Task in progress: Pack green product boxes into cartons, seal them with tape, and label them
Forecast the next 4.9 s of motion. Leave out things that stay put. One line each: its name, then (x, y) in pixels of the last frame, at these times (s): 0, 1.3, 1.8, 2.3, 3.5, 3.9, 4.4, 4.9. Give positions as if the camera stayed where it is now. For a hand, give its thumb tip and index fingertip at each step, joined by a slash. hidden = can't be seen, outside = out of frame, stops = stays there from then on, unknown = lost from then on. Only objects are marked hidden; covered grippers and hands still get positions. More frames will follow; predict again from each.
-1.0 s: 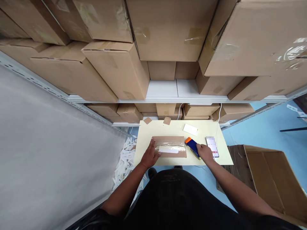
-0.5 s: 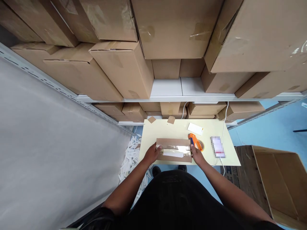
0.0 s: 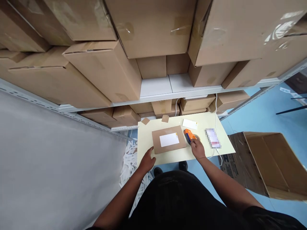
small taped brown carton: (169, 139) (169, 137) (168, 138) (163, 145) (159, 143) (165, 140) (161, 139) (163, 139)
orange and blue tape dispenser: (191, 137) (200, 159) (186, 160) (184, 149) (180, 141) (182, 152) (183, 152) (174, 170)
left hand: (154, 158)/(154, 146) (191, 135)/(188, 135) (185, 131)/(185, 130) (151, 157)/(155, 142) (169, 157)/(169, 140) (175, 157)/(172, 140) (173, 154)/(169, 138) (174, 155)/(170, 138)
right hand: (190, 142)/(188, 140) (202, 155)/(198, 162) (188, 154)/(183, 160) (186, 144)/(180, 148) (182, 136)/(179, 141) (186, 149)/(180, 152) (184, 146)/(181, 150) (168, 164)/(169, 161)

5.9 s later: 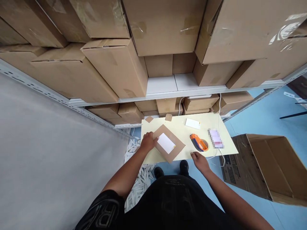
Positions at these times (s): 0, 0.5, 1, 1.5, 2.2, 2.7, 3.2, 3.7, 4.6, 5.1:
small taped brown carton: (167, 143) (171, 150) (171, 141) (169, 140) (169, 140) (169, 140) (170, 140) (177, 146) (174, 146) (180, 137)
orange and blue tape dispenser: (199, 142) (196, 141) (198, 142) (197, 142) (175, 82) (174, 80) stops
left hand: (158, 137)/(154, 135) (160, 148)/(157, 143) (160, 154)/(154, 142) (152, 157)/(151, 152) (143, 161)/(145, 159) (147, 157)/(149, 158) (156, 139)/(157, 138) (162, 153)/(161, 150) (159, 149)/(159, 145) (177, 130)/(176, 128)
right hand: (190, 153)/(191, 154) (196, 144)/(198, 144) (189, 143)/(186, 139) (199, 148)/(200, 144) (179, 88)/(181, 85) (180, 98)/(183, 93) (182, 133)/(181, 137) (183, 134)/(181, 137) (184, 135)/(183, 138) (192, 142)/(190, 146)

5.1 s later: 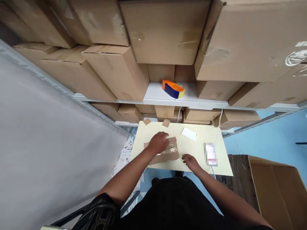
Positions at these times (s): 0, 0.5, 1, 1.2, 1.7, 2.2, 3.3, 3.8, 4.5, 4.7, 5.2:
white label with yellow mark: hidden hidden (188, 132) (190, 133) (180, 130) (172, 129) (161, 159) (164, 165) (169, 164) (168, 165) (167, 157)
stack of white labels: (189, 134) (189, 134) (188, 132) (190, 133) (186, 132) (183, 132) (188, 135) stops
left hand: (168, 139)/(169, 137) (197, 139)/(193, 136) (192, 138)/(190, 137) (193, 135)/(191, 136) (178, 126)/(177, 130) (167, 126)/(166, 128) (148, 150)/(150, 154) (151, 151)/(151, 155) (158, 152)/(157, 154) (159, 151)/(158, 154) (166, 158)/(165, 161)
right hand: (183, 154)/(181, 158) (193, 155)/(190, 157) (195, 153)/(193, 155) (195, 150)/(193, 152) (186, 136)/(186, 129) (184, 136)/(186, 127) (158, 165)/(159, 165) (164, 171)/(167, 173) (170, 170)/(172, 174) (169, 167)/(167, 168) (166, 155)/(167, 143)

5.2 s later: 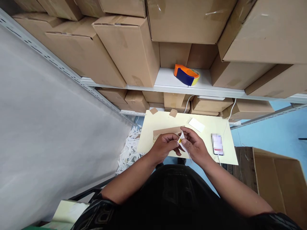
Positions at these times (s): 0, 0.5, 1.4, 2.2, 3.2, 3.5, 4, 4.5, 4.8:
white label with yellow mark: (182, 142) (184, 143) (184, 140) (171, 138) (174, 140) (171, 154) (170, 141) (169, 139) (170, 138)
left hand: (183, 142)/(181, 145) (182, 144)/(179, 147) (178, 141)/(176, 145) (171, 143)/(171, 146) (136, 146)/(138, 148) (153, 140)/(159, 146) (161, 140)/(161, 142) (160, 139)/(161, 138) (160, 142)/(153, 135)
right hand: (182, 140)/(180, 129) (182, 141)/(181, 129) (179, 140)/(186, 127) (176, 140)/(175, 144) (182, 143)/(180, 140) (183, 146)/(182, 147) (179, 135)/(178, 133) (178, 135)/(175, 130) (181, 138)/(188, 130)

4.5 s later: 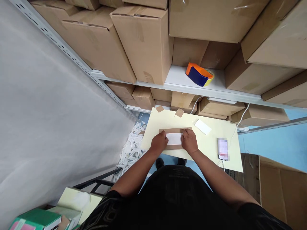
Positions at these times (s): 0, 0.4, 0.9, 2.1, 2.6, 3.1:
small taped brown carton: (175, 139) (175, 138) (176, 138) (250, 163) outside outside
white label with yellow mark: (174, 139) (175, 138) (175, 138) (240, 156) outside outside
left hand: (165, 138)/(166, 137) (164, 141)/(158, 134) (165, 138)/(161, 131) (220, 141)/(216, 133) outside/(304, 165) outside
right hand: (183, 135)/(181, 130) (186, 139)/(194, 131) unknown

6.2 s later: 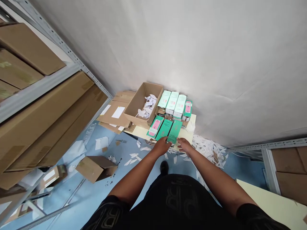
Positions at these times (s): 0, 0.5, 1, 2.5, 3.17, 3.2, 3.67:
green product box: (175, 132) (177, 133) (213, 148) outside outside outside outside
left hand: (171, 143)/(169, 138) (172, 140)/(169, 136) (207, 155)/(206, 145) outside outside outside outside
right hand: (177, 138)/(177, 140) (176, 140)/(175, 142) (215, 155)/(211, 150) outside outside outside outside

